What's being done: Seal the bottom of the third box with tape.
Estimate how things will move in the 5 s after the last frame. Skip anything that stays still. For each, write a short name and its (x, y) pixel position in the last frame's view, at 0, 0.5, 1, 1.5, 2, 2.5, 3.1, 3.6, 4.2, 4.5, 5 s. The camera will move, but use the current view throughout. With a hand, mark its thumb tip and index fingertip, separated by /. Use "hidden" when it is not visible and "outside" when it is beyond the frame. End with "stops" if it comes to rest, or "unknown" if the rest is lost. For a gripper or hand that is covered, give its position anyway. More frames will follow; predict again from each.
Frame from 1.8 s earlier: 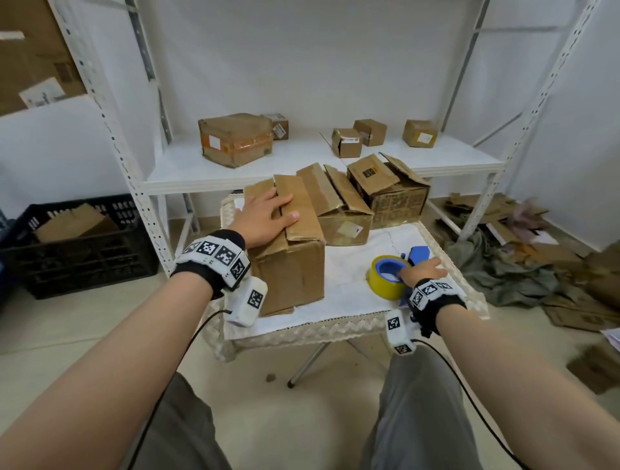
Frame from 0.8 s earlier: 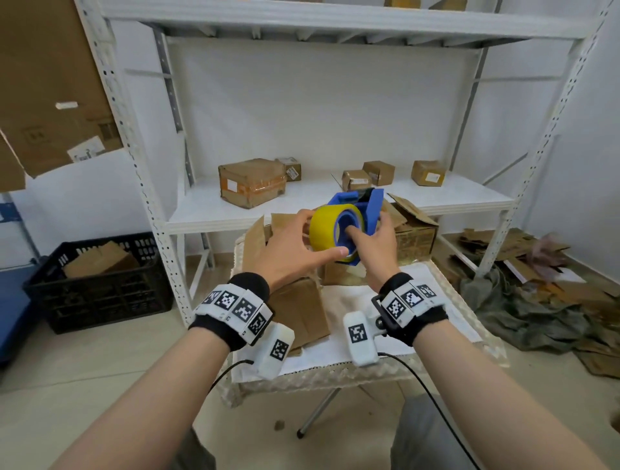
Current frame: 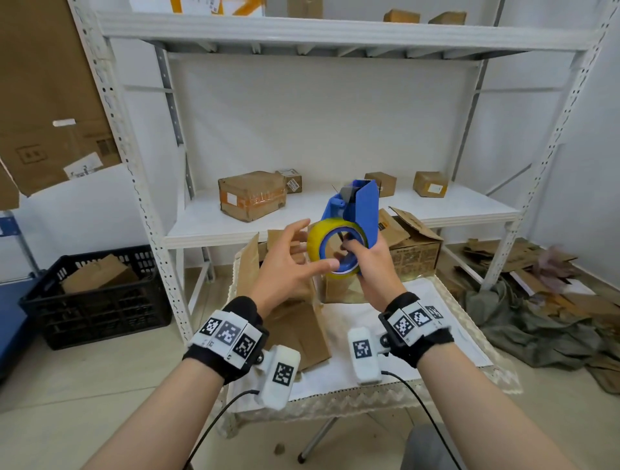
blue tape dispenser with yellow roll: (346, 228) (355, 229) (353, 232) (354, 237) (376, 243) (378, 258) (384, 266) (387, 270) (390, 273) (397, 278) (395, 281)
strip of clear tape: hidden hidden hidden hidden (287, 218) (302, 212) (304, 228) (304, 235) (314, 226) hidden hidden
left hand: (335, 259)/(314, 222) (324, 200)/(321, 216) (319, 219)/(318, 222) (311, 221)/(308, 224) (241, 191)/(238, 192) (272, 168)/(265, 169) (256, 189)/(251, 191) (248, 199)/(247, 205) (262, 173)/(259, 175) (274, 183)/(267, 185) (277, 177)/(270, 178)
right hand: (346, 242)/(347, 222) (363, 247)/(370, 207) (361, 250)/(366, 213) (358, 254)/(368, 213) (377, 260)/(394, 223) (370, 275)/(389, 239) (376, 286)/(391, 250) (377, 288)/(393, 256) (384, 292)/(402, 265) (392, 297)/(407, 270) (392, 300)/(406, 273)

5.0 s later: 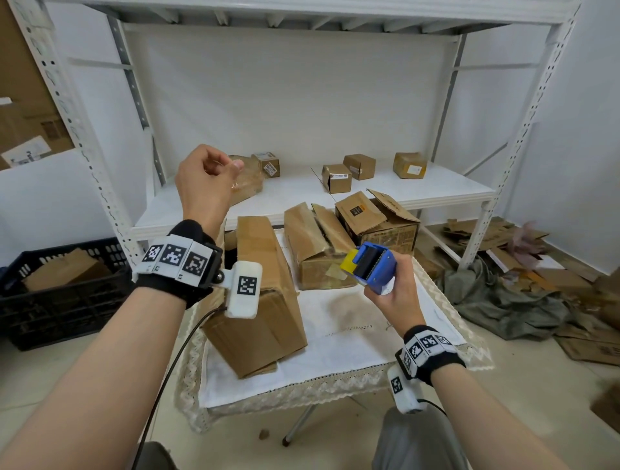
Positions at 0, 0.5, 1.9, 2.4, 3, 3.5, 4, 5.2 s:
blue tape dispenser with yellow roll: (370, 266) (360, 268) (352, 272) (346, 255) (359, 305) (362, 283) stops
left hand: (239, 159)/(231, 159) (279, 141)/(270, 142) (287, 155)/(278, 157) (339, 197)/(332, 198) (331, 164)/(318, 157) (282, 131)/(270, 129) (209, 145)/(188, 119) (233, 172)/(228, 166)
right hand: (367, 285)/(380, 257) (351, 287)/(366, 259) (352, 297)/(362, 259) (352, 278)/(364, 258) (356, 304)/(369, 310) (334, 224)/(317, 229) (298, 219)/(303, 207) (261, 260)/(264, 243)

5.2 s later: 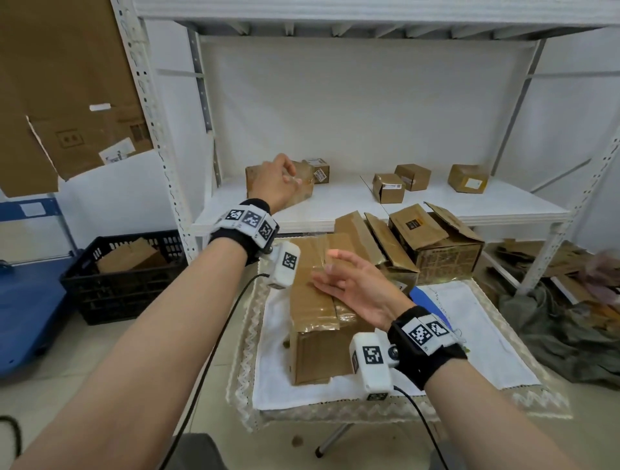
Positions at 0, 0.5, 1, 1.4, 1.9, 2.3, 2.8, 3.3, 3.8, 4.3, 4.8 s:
strip of clear tape: (312, 223) (326, 246) (326, 252) (328, 252) (326, 255) (326, 254) (327, 255) (327, 256) (327, 257) (326, 259) (327, 270)
left hand: (299, 180)/(295, 174) (319, 218)/(317, 219) (320, 227)/(318, 227) (317, 228)/(317, 228) (317, 228)/(317, 228) (316, 231)/(314, 232) (318, 235)/(314, 233) (319, 236)/(312, 238) (315, 238)/(313, 235) (318, 238)/(320, 233) (327, 245)/(313, 249)
right hand: (325, 270)/(325, 252) (335, 269)/(337, 251) (333, 263)/(347, 255) (336, 258)/(348, 248) (336, 261)/(353, 247) (336, 259)/(355, 248) (334, 262)/(353, 253) (335, 261)/(354, 253) (335, 261)/(352, 254) (331, 258)/(349, 250) (330, 277)/(356, 263)

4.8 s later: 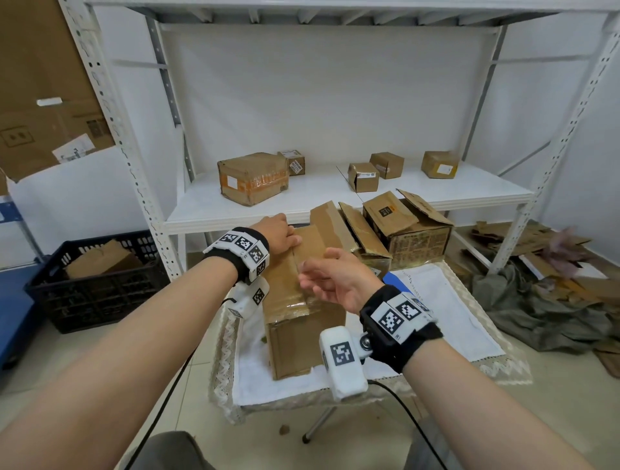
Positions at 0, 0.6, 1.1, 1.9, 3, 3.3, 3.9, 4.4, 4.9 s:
oblong brown cardboard box: (301, 302) (301, 302) (301, 302) (301, 302) (299, 300) (296, 283) (297, 265) (302, 281) (307, 285)
blue tape dispenser with yellow roll: (398, 287) (398, 287) (398, 287) (398, 287) (398, 287) (398, 287) (398, 287) (398, 287) (395, 311)
strip of clear tape: (295, 260) (297, 268) (296, 268) (296, 268) (296, 268) (292, 243) (296, 284) hidden hidden
left hand: (300, 236)/(287, 241) (311, 261)/(291, 234) (310, 270)/(294, 231) (311, 280)/(304, 236) (307, 275)/(268, 252) (299, 249)/(279, 238) (291, 241)/(262, 207) (318, 271)/(316, 240) (321, 267)/(317, 242)
right hand: (300, 267)/(327, 251) (306, 289)/(333, 246) (305, 294)/(319, 254) (303, 297)/(309, 286) (295, 279)/(341, 255) (298, 261)/(317, 251) (311, 234)/(332, 239) (357, 242)/(336, 264) (405, 321)/(424, 314)

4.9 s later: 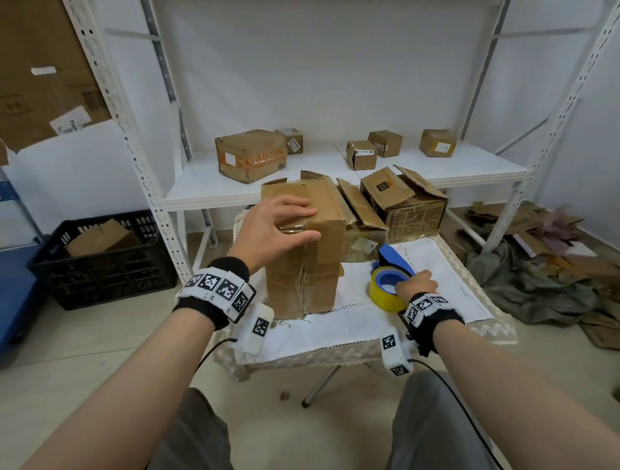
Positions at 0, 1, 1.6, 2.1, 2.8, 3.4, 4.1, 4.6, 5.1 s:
blue tape dispenser with yellow roll: (390, 279) (392, 214) (377, 214) (373, 210) (390, 235) (405, 253) (388, 287) stops
short strip of clear tape: hidden hidden hidden hidden (321, 191) (330, 192) (341, 192) (305, 209) (306, 223)
left hand: (320, 231)/(316, 208) (361, 163)/(360, 194) (344, 194)/(340, 198) (331, 188)/(327, 192) (295, 152)/(291, 155) (361, 151)/(356, 152) (329, 168)/(312, 164) (278, 227)/(272, 213) (279, 228)/(263, 208)
right hand: (401, 289)/(418, 283) (398, 241)/(415, 203) (390, 241)/(397, 200) (383, 238)/(398, 196) (385, 259)/(418, 212) (399, 240)/(421, 234) (374, 202)/(367, 188) (344, 218)/(353, 193) (339, 221)/(353, 192)

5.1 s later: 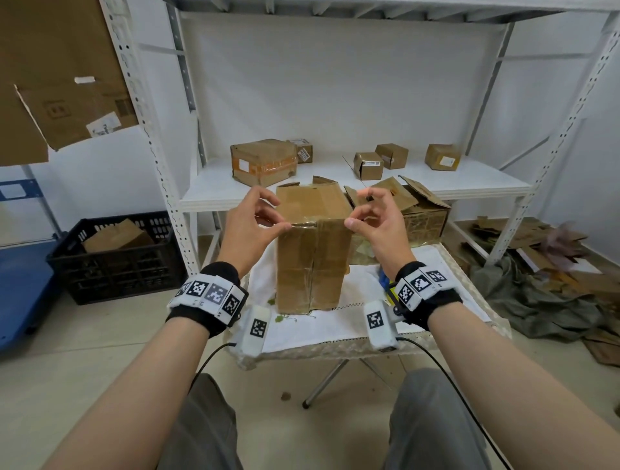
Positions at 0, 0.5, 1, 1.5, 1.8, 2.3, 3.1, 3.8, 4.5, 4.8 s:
left hand: (292, 224)/(278, 206) (306, 226)/(286, 205) (320, 224)/(296, 206) (312, 229)/(293, 200) (312, 228)/(293, 201) (305, 217)/(296, 220) (297, 222)/(293, 209) (300, 221)/(302, 217) (311, 229)/(309, 223) (300, 226)/(298, 220)
right hand: (346, 221)/(360, 195) (339, 220)/(348, 189) (322, 222)/(342, 184) (320, 224)/(337, 186) (322, 217)/(333, 190) (332, 214)/(333, 193) (339, 219)/(335, 199) (347, 214)/(351, 199) (335, 226)/(342, 207) (351, 219)/(356, 202)

